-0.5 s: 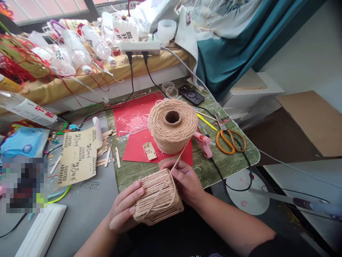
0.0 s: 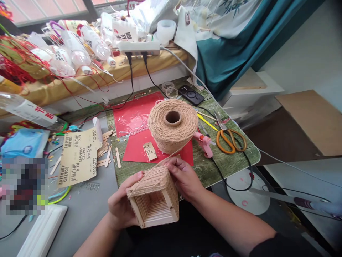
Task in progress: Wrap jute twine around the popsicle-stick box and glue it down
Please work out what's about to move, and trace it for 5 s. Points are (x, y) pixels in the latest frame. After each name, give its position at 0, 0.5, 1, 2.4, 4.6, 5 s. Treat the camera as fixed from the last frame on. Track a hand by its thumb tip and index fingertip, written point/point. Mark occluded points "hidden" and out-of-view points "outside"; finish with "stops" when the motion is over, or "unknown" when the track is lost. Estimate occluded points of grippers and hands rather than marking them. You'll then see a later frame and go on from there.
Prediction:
popsicle-stick box: (153, 199) (155, 192) (161, 197) (148, 179) hidden (104, 199)
strand of jute twine: (165, 163) (155, 161) (143, 169) hidden (190, 212) (187, 200)
right hand: (168, 165)/(169, 169) (171, 165)/(167, 162) (169, 181)/(164, 176) (163, 192)/(167, 186) (140, 228)/(144, 183) (170, 201)/(166, 187)

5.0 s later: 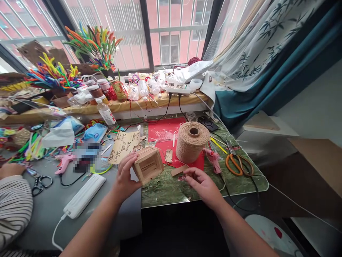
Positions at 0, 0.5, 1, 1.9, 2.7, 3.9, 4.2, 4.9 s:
popsicle-stick box: (149, 165) (154, 180) (140, 157) (138, 172) (156, 169) (144, 167) (149, 172) (153, 172)
strand of jute twine: (198, 178) (197, 177) (196, 173) (200, 183) (178, 177) (175, 190) (183, 191) (183, 193)
left hand: (148, 178)/(137, 159) (147, 192)/(148, 164) (143, 169)/(128, 151) (124, 176)/(137, 158) (158, 185)/(143, 161) (148, 179)/(133, 160) (153, 186)/(140, 164) (170, 195)/(178, 190)
right hand: (186, 178)/(183, 173) (207, 166)/(204, 175) (199, 185)/(199, 173) (210, 174)/(213, 182) (176, 188)/(174, 180) (187, 203)/(186, 198) (194, 194)/(194, 198) (188, 192)/(188, 194)

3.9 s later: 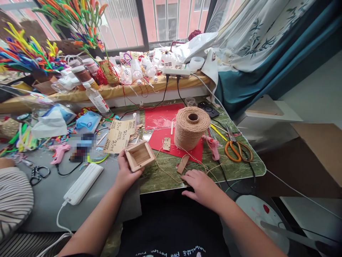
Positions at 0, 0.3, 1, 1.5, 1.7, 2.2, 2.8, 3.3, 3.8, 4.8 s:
popsicle-stick box: (139, 156) (146, 161) (149, 161) (149, 161) (149, 161) (149, 161) (152, 167) (155, 165) (155, 165) (158, 166)
strand of jute twine: (172, 177) (180, 179) (180, 181) (189, 176) (198, 174) (180, 176) (172, 160) (163, 151) (163, 152) (170, 160)
left hand: (144, 168)/(128, 149) (150, 174)/(135, 154) (166, 183)/(175, 179) (181, 189)/(184, 190) (183, 185)/(186, 185) (154, 170)/(150, 148) (159, 151)/(159, 142) (161, 150)/(163, 151) stops
right hand: (184, 190)/(183, 184) (191, 182)/(191, 185) (185, 181)/(185, 182) (182, 190)/(174, 178) (189, 182)/(180, 175) (185, 169)/(182, 175) (177, 161)/(178, 168) (165, 154)/(168, 161) (166, 156)/(166, 159) (174, 166)/(175, 171)

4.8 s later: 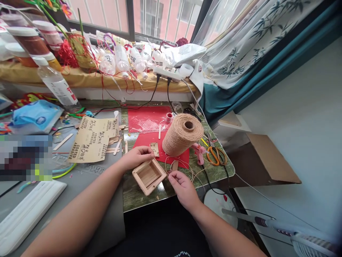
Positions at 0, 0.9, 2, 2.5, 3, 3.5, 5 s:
pink hot glue gun: (199, 152) (199, 152) (205, 147) (206, 151) (201, 158) (219, 157) (181, 171)
strand of jute twine: (164, 169) (162, 170) (169, 180) (170, 180) (170, 181) (172, 175) (153, 198)
left hand: (155, 156)/(153, 157) (154, 157)/(152, 158) (155, 157)/(154, 158) (154, 156)/(154, 156) (154, 157)/(154, 158) (154, 163)/(155, 165) (146, 172)/(146, 172)
right hand: (169, 176)/(169, 181) (168, 178)/(168, 183) (203, 152)/(207, 152) (211, 160)/(211, 154) (209, 164)/(206, 158) (217, 166)/(216, 159) (172, 176)/(171, 171)

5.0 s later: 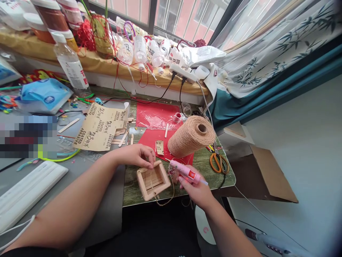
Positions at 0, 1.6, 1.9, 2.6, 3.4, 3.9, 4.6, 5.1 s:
pink hot glue gun: (188, 173) (180, 174) (181, 174) (189, 178) (195, 190) (196, 191) (213, 155) (211, 154)
strand of jute twine: (158, 197) (156, 198) (156, 198) (155, 198) (157, 199) (157, 199) (159, 196) (163, 191)
left hand: (153, 169)/(152, 169) (152, 169)/(152, 169) (152, 169)/(152, 169) (152, 169)/(151, 169) (153, 168)/(153, 169) (153, 168)/(152, 168) (155, 163)/(154, 165) (161, 157)/(158, 158)
right hand: (179, 177)/(177, 171) (172, 177)/(171, 175) (172, 178)/(170, 175) (181, 182)/(178, 180) (190, 196)/(196, 198) (191, 196)/(196, 198) (209, 155)/(206, 146) (212, 166)/(221, 161)

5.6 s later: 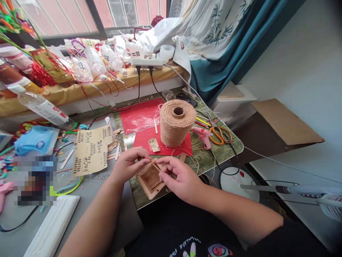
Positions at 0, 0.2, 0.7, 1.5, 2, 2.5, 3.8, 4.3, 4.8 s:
strand of jute twine: (156, 166) (163, 164) (166, 170) (166, 171) (166, 172) (166, 171) (168, 173) (171, 177) (171, 178)
left hand: (149, 160)/(149, 161) (152, 155)/(151, 157) (154, 156)/(155, 157) (154, 157)/(156, 158) (151, 159)/(154, 157) (153, 163)/(155, 159) (155, 162)/(156, 149) (143, 165)/(147, 163) (160, 190)/(161, 170)
right hand: (160, 173)/(156, 162) (168, 171)/(166, 165) (174, 180)/(174, 179) (173, 180)/(174, 181) (173, 179)/(173, 179) (173, 179)/(171, 176) (170, 181)/(170, 177) (171, 181)/(169, 179) (171, 183)/(169, 180)

